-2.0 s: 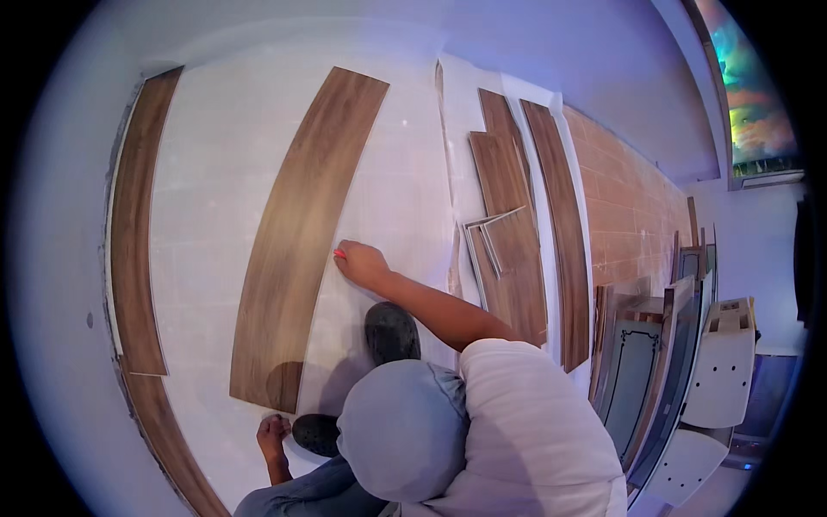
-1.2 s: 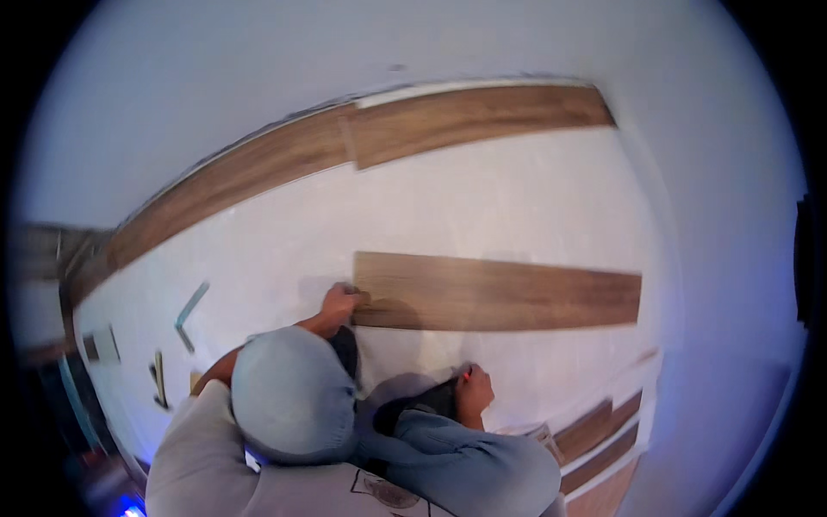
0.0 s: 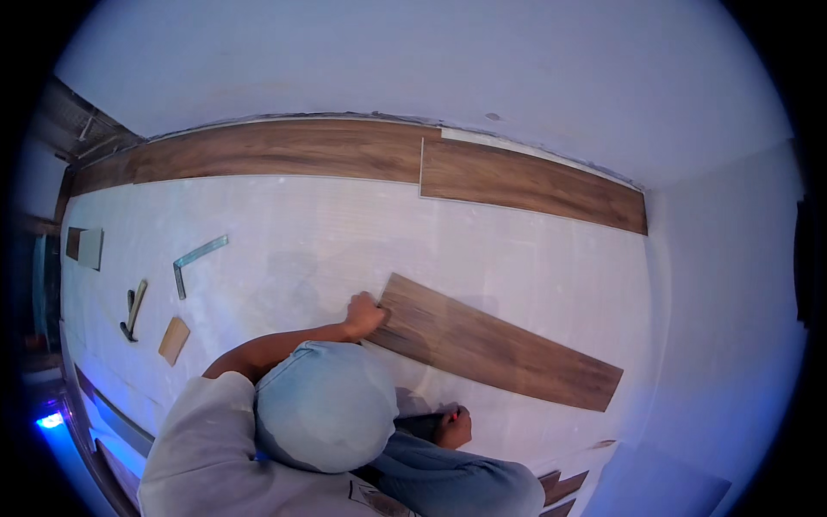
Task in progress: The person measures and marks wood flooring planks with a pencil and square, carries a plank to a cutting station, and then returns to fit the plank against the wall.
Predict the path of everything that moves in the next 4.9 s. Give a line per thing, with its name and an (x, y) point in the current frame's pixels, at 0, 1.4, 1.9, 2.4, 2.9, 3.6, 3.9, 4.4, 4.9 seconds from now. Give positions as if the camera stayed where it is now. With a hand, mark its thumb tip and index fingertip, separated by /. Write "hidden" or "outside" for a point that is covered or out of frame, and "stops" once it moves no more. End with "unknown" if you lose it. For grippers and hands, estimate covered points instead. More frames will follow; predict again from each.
long wood-grain flooring plank: (540, 184) (535, 184) (535, 190) (520, 215) (608, 223) (444, 241) (490, 221) (523, 203) (527, 206)
red pencil: (456, 415) (457, 442) (555, 269) (557, 258) (674, 251) (481, 197) (525, 186) (553, 174) (593, 263)
left hand: (385, 311)/(369, 302) (435, 188)/(435, 179) (435, 207)/(438, 186) (386, 226)/(394, 211) (388, 267)/(393, 259) (231, 205)/(236, 210) (321, 203)/(318, 215) (395, 177)/(392, 186) (394, 174)/(388, 180)
right hand: (453, 410)/(459, 407) (447, 432)/(450, 426) (562, 241)/(551, 243) (574, 240)/(569, 244) (666, 233)/(658, 231) (462, 196)/(480, 203) (516, 186)/(529, 191) (549, 174)/(557, 180) (599, 240)/(591, 242)

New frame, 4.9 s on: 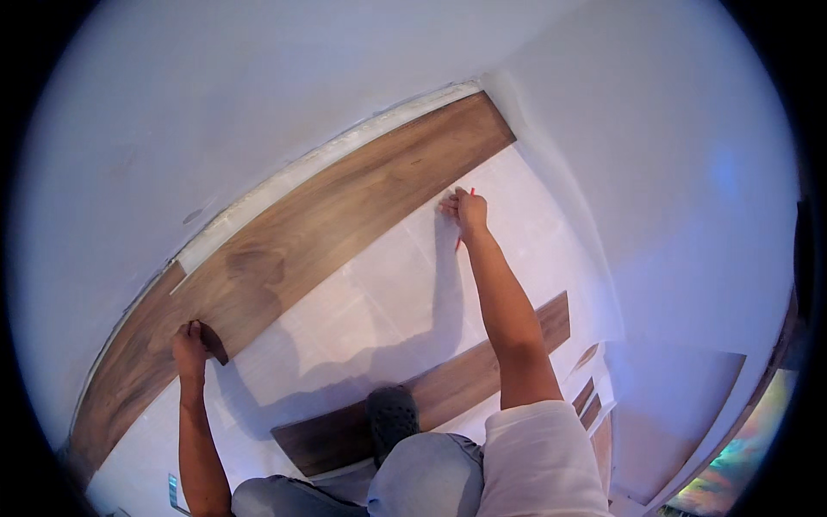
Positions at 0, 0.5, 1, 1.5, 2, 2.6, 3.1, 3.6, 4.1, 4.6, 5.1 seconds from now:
long wood-grain flooring plank: (346, 204) (353, 200) (318, 212) (248, 248) (235, 254) hidden hidden (229, 262) (232, 256) (266, 283) (266, 283)
red pencil: (465, 220) (456, 208) (471, 206) (293, 241) (208, 253) (216, 249) (218, 252) (216, 257) (217, 253) (256, 267) (412, 397)
left hand: (195, 322)/(198, 327) (192, 313)/(196, 321) (202, 303)/(197, 303) (237, 339)/(200, 309) (237, 341)/(202, 313) unknown
right hand: (457, 187)/(449, 194) (440, 182)/(439, 187) (454, 172)/(458, 183) (304, 200)/(292, 223) (191, 255)/(194, 250) (197, 255)/(201, 251) (200, 255)/(201, 252) (199, 260)/(201, 257) (202, 260)/(204, 255) (233, 270)/(238, 273) (387, 391)/(384, 389)

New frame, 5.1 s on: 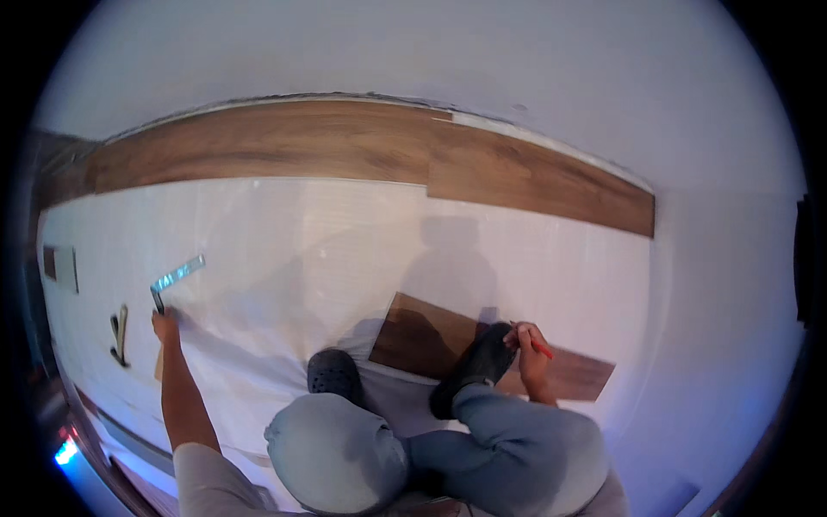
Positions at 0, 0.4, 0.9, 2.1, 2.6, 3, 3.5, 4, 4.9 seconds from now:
long wood-grain flooring plank: (545, 177) (545, 177) (545, 177) (553, 197) (544, 201) stops
red pencil: (535, 344) (485, 368) (461, 324) (450, 211) (435, 222) (446, 226) (465, 214) (469, 211) (469, 177)
metal try square: (169, 279) (174, 275) (207, 255) (458, 158) (439, 176) (439, 183) (439, 190) stops
left hand: (165, 307)/(156, 309) (166, 301)/(159, 301) (216, 262)/(205, 246) (430, 208)/(433, 209) (448, 152)/(450, 131) (444, 172)/(452, 137) (442, 176)/(458, 138) (442, 177)/(458, 140) (434, 182)/(456, 141)
right hand: (524, 327)/(514, 327) (469, 361)/(465, 358) (446, 325)/(437, 312) (451, 214)/(469, 212) (434, 230)/(450, 215) (446, 234)/(454, 214) (456, 213)/(456, 212) (459, 210)/(454, 215) (466, 175)/(464, 165)

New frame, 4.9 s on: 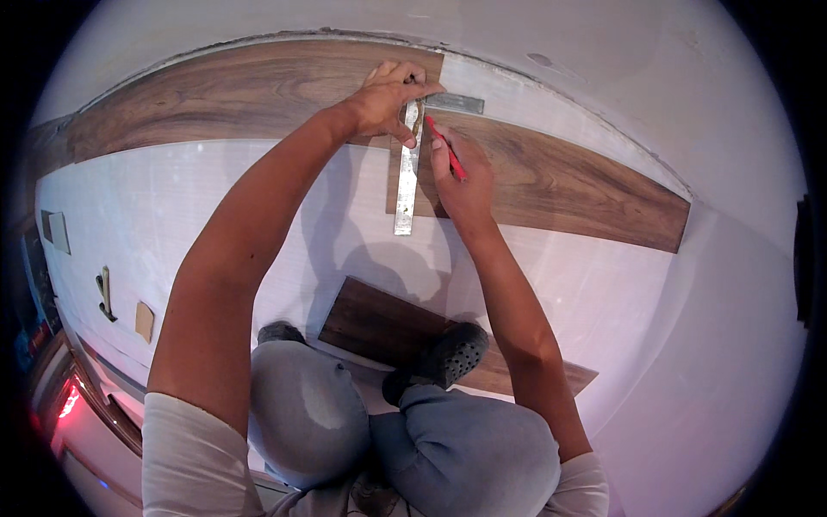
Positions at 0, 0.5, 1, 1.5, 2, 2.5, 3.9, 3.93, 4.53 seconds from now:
long wood-grain flooring plank: (553, 178) (553, 178) (553, 178) (553, 178) (553, 178) (553, 178) (401, 482) (398, 486) hidden
red pencil: (446, 147) (447, 150) (430, 223) (443, 261) (466, 287) (528, 259) outside outside hidden
metal try square: (410, 155) (414, 158) (409, 163) (411, 163) (393, 156) (284, 159) (235, 239) stops
left hand: (404, 142)/(442, 90) (407, 137)/(446, 90) (406, 139)/(443, 90) (405, 138)/(443, 87) (406, 99)/(414, 73) (338, 156)/(337, 143) unknown
right hand: (441, 145)/(441, 130) (438, 149)/(439, 140) (424, 216)/(427, 209) (433, 255)/(435, 249) (467, 265)/(455, 265) (541, 233)/(528, 228) outside outside unknown

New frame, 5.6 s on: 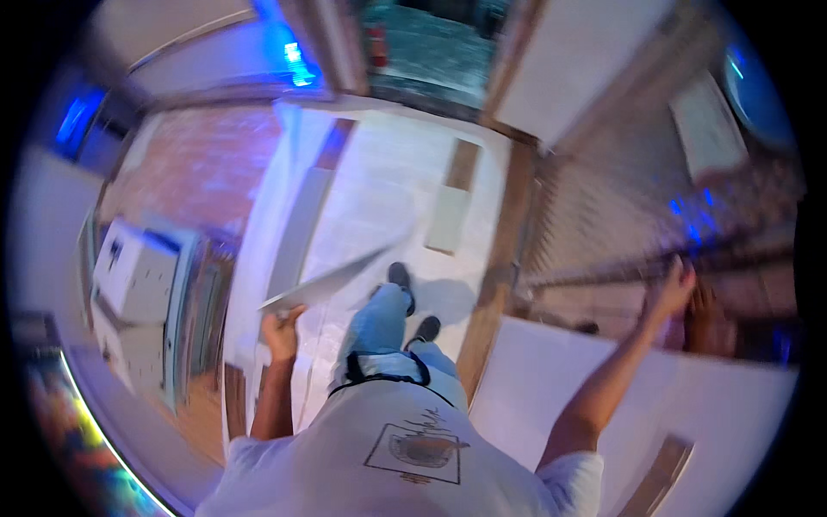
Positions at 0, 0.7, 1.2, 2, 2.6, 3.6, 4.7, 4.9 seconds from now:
long wood-grain flooring plank: (329, 280) (320, 160) (336, 165) (325, 221) (318, 249) (503, 221) (683, 199) (700, 190)
red pencil: hidden (664, 270) hidden hidden (520, 91) (503, 111) (717, 208) (724, 201)
patterned metal door: (620, 194) (625, 148) (542, 50) (435, 244) (554, 56) (581, 70) (683, 87) hidden
left hand: (300, 309)/(294, 307) (304, 190)/(302, 185) (323, 195)/(319, 191) (324, 253)/(316, 254) (317, 280)/(308, 276) (500, 217)/(498, 212) (672, 182)/(672, 181) (683, 184)/(689, 185)
right hand: (671, 257)/(683, 263) (654, 245)/(664, 260) (607, 248)/(607, 247) (444, 173)/(443, 165) (521, 114)/(518, 112) (498, 127)/(496, 120) (720, 198)/(707, 200) (727, 195)/(720, 198)

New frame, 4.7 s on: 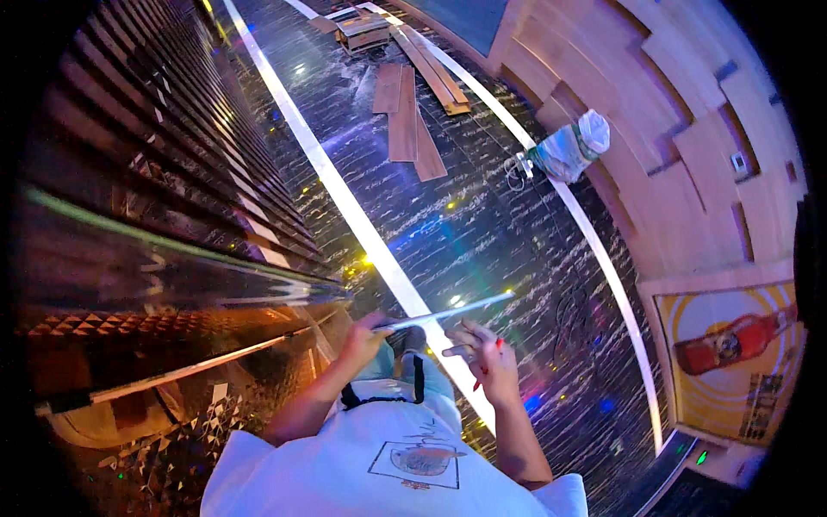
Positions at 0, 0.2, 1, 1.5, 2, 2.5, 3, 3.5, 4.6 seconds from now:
long wood-grain flooring plank: (433, 318) (460, 255) (373, 59) (323, 5) (295, 5) outside outside (364, 9) (365, 9)
red pencil: (488, 363) (514, 298) (400, 39) outside outside (377, 13) (399, 22) hidden (370, 16)
left hand: (386, 334)/(387, 326) (422, 275)/(434, 261) (336, 86)/(350, 88) (303, 23)/(309, 27) (286, 3)/(288, 9) outside outside (354, 7)/(356, 7) (363, 13)/(366, 13)
right hand: (485, 340)/(466, 331) (522, 251)/(506, 268) (386, 34)/(385, 42) outside outside/(346, 0) (369, 17)/(364, 23) (390, 23)/(395, 26) (398, 29)/(402, 34) (362, 18)/(367, 18)

